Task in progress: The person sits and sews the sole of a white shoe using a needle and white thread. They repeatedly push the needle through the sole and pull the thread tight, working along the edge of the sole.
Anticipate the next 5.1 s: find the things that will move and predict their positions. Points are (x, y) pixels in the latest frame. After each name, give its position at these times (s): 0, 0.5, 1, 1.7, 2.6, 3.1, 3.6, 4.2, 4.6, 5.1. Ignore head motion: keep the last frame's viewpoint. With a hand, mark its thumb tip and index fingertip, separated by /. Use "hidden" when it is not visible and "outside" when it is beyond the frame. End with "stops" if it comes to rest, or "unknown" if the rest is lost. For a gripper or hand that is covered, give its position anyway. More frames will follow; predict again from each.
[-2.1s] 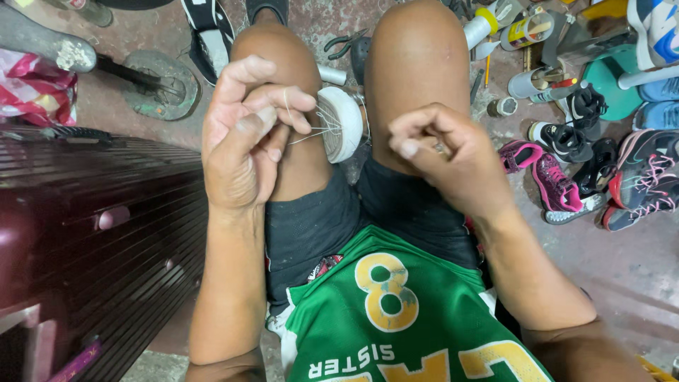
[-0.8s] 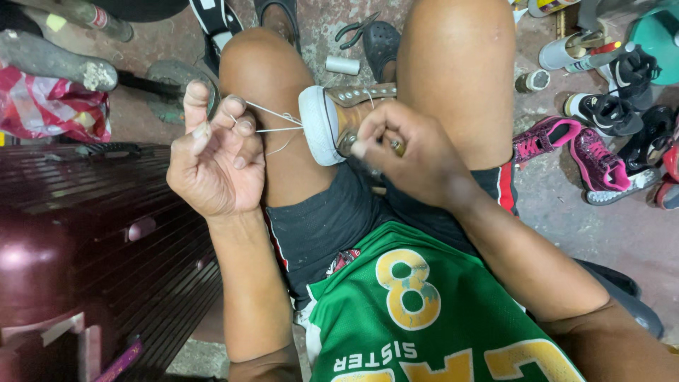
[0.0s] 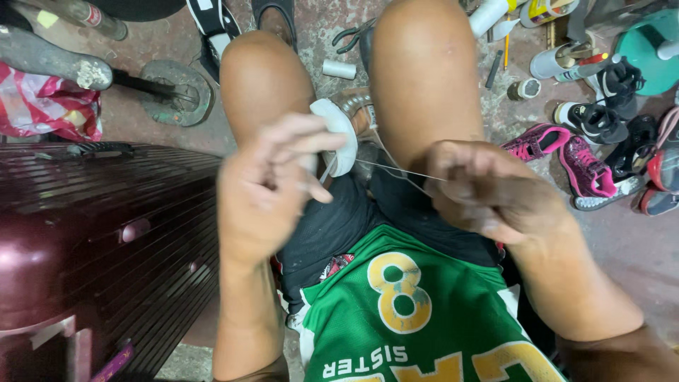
brown sneaker with white sole: (339, 133) (357, 127) (367, 132) (369, 121) (365, 134) (363, 128) (371, 134) stops
sewing awl with brass-colored handle: (401, 165) (410, 175) (410, 178) (411, 181) (418, 163) (419, 159) (504, 160) (414, 167) (426, 161) (426, 163)
white thread: (390, 169) (324, 156) (417, 150) (416, 149) (366, 147) (336, 171) (366, 157) (344, 177) (339, 168) (370, 158)
left hand: (307, 163)/(308, 123) (403, 195)/(385, 116) (421, 207)/(390, 114) (425, 196)/(395, 106) (340, 158)/(331, 143) (290, 187)/(275, 180) (280, 192)/(276, 171) (263, 212)/(234, 233) (244, 201)/(213, 186) (354, 187)/(346, 191)
right hand: (471, 174)/(459, 188) (388, 184)/(392, 170) (650, 19)/(661, 8) (431, 177)/(422, 147) (384, 171)/(390, 134) (387, 174)/(388, 135) (481, 189)/(472, 133) (380, 171)/(386, 129) (387, 168)/(396, 129) (385, 174)/(395, 131)

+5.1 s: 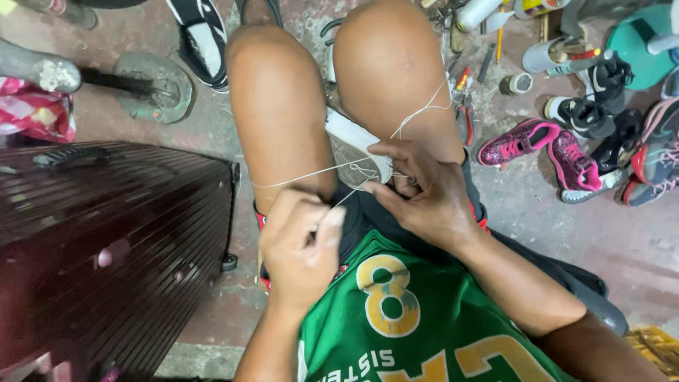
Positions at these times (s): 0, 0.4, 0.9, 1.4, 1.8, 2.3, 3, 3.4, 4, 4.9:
brown sneaker with white sole: (358, 146) (356, 147) (355, 147) (356, 151) (356, 151) (356, 151) (353, 141) (365, 150) (371, 140) (370, 135)
sewing awl with brass-colored handle: (408, 179) (406, 180) (406, 178) (436, 191) hidden hidden (393, 166) (445, 157) (478, 127) (432, 158)
white thread: (352, 178) (350, 176) (327, 189) (352, 173) (365, 164) (419, 170) (360, 167) (411, 169) (437, 151) (451, 121)
left hand: (336, 208)/(328, 212) (351, 194)/(327, 201) (244, 221)/(230, 246) (328, 214)/(315, 193) (358, 195)/(348, 191) (358, 192)/(346, 195) (347, 169)/(331, 187) (328, 194)/(335, 195) (380, 178)/(333, 196) (397, 181)/(358, 176)
right hand: (368, 189)/(378, 148) (368, 186)/(373, 148) (369, 182)/(375, 151) (427, 226)/(421, 141) (411, 152)/(388, 133) (529, 142)/(538, 98) (364, 186)/(373, 126) (429, 179)/(438, 170) (507, 130)/(498, 148) (519, 112)/(502, 115)

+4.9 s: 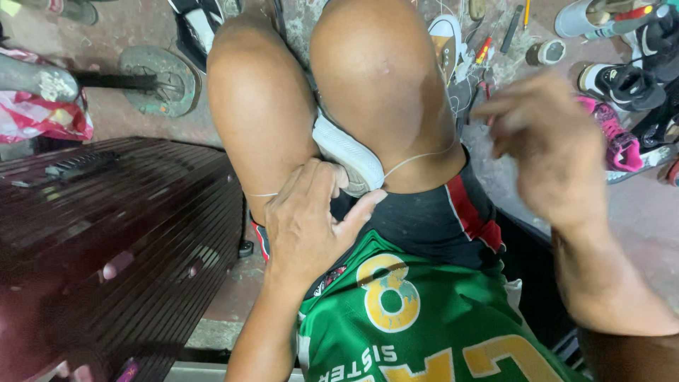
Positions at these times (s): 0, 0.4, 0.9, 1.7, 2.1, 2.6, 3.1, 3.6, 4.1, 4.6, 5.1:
brown sneaker with white sole: (347, 152) (348, 153) (346, 153) (341, 147) (346, 155) (377, 130) (370, 126) (359, 131) (346, 151) stops
sewing awl with brass-colored handle: (415, 171) (401, 180) (401, 178) (387, 165) (426, 144) (496, 131) (495, 122) (460, 127) (422, 152) (417, 164) (394, 176)
white thread: (408, 160) (408, 160) (408, 160) (408, 160) (408, 160) (408, 160) (408, 160) (408, 160) (328, 198) (335, 212) (351, 208)
left hand: (381, 194)/(339, 191) (380, 193)/(339, 189) (376, 194)/(339, 184) (367, 182)/(334, 171) (375, 190)/(326, 172) (443, 182)/(402, 147) (432, 182)/(389, 141) (409, 187)/(362, 143) (327, 192)/(301, 207) (361, 214)/(339, 190) (320, 193)/(329, 175)
right hand: (511, 121)/(493, 123) (418, 187)/(391, 170) (422, 190)/(390, 167) (395, 166)/(383, 160) (408, 156)/(402, 153) (488, 134)/(482, 133) (473, 134)/(468, 128) (439, 144)/(450, 142) (408, 160)/(406, 160) (411, 174)/(398, 165) (404, 180)/(397, 170)

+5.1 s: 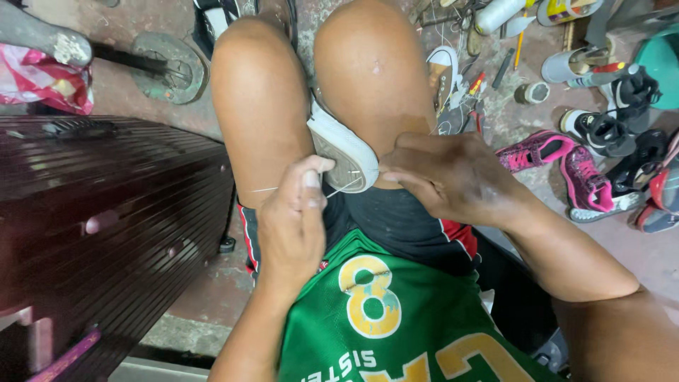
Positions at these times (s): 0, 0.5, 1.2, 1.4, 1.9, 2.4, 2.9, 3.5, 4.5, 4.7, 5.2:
sewing awl with brass-colored handle: (384, 172) (378, 169) (403, 158) (433, 162) (454, 179) (454, 187) (454, 197) hidden (385, 180) stops
white thread: (339, 189) (345, 176) (356, 172) (373, 169) (401, 174) (393, 175) (383, 196) (392, 173) (318, 187) (337, 171) (308, 181)
left hand: (311, 179)/(323, 165) (343, 184)/(341, 174) (356, 176)/(348, 165) (390, 191)/(350, 153) (395, 207)/(370, 174) (368, 185)/(375, 168) (396, 216)/(385, 140) (397, 218)/(351, 128) (224, 207)/(251, 227) (309, 184)/(308, 174) (249, 193)/(221, 223)
right hand: (393, 177)/(387, 167) (396, 181)/(386, 168) (394, 170)/(435, 166) (415, 183)/(466, 164) (438, 189)/(476, 179) (399, 235)/(398, 179) (419, 200)/(422, 192) (595, 67)/(603, 55) (348, 200)/(356, 156) (353, 188)/(359, 152) (352, 185)/(354, 155)

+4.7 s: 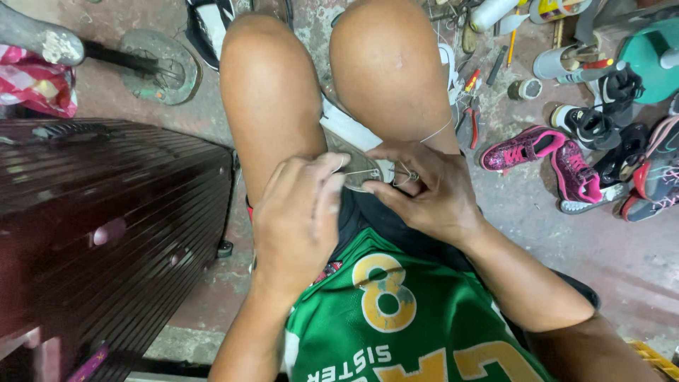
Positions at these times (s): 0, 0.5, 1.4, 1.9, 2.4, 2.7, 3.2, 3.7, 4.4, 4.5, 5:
sewing awl with brass-colored handle: (407, 177) (407, 177) (413, 177) (400, 179) (420, 170) (432, 165) (451, 153) (474, 139) (431, 176) (431, 177) (413, 168)
white thread: (361, 172) (323, 181) (306, 182) (364, 173) (344, 159) (401, 171) (388, 175) (415, 157) (423, 133) stops
left hand: (335, 186)/(333, 175) (266, 196)/(238, 228) (231, 184)/(202, 175) (365, 175)/(342, 197) (309, 149)/(301, 175) (340, 180)/(342, 175) (381, 177)/(349, 192) (381, 187)/(342, 179) (390, 181)/(347, 176) stops
right hand: (370, 188)/(377, 152) (369, 185)/(373, 155) (379, 202)/(393, 133) (372, 207)/(373, 141) (371, 193)/(367, 139) (412, 178)/(421, 158) (461, 139)/(454, 157) (482, 106)/(457, 119) (427, 179)/(403, 159) (429, 181)/(403, 161) (438, 179)/(410, 157)

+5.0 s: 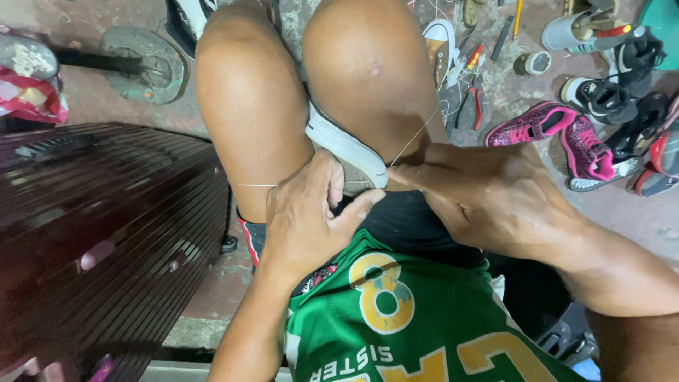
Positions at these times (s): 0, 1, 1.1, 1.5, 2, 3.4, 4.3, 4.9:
brown sneaker with white sole: (346, 151) (343, 147) (341, 144) (336, 145) (343, 154) (343, 154) (352, 162) (354, 162)
sewing awl with brass-colored handle: (401, 178) (419, 142) (418, 140) (412, 140) (419, 147) (393, 179) (423, 161) (483, 175)
white thread: (412, 141) (412, 141) (412, 141) (412, 141) (333, 183) (350, 190) (408, 160) (415, 171)
left hand: (378, 194)/(335, 184) (377, 179)/(332, 168) (377, 181)/(334, 164) (368, 181)/(328, 160) (313, 195)/(298, 196) (357, 193)/(352, 184) (393, 195)/(356, 170) (410, 209)/(378, 178)
right hand: (429, 189)/(396, 168) (404, 152)/(389, 146) (407, 151)/(393, 145) (396, 148)/(392, 146) (402, 155)/(404, 153) (411, 183)/(397, 174) (408, 178)/(454, 156) (459, 180)/(506, 177)

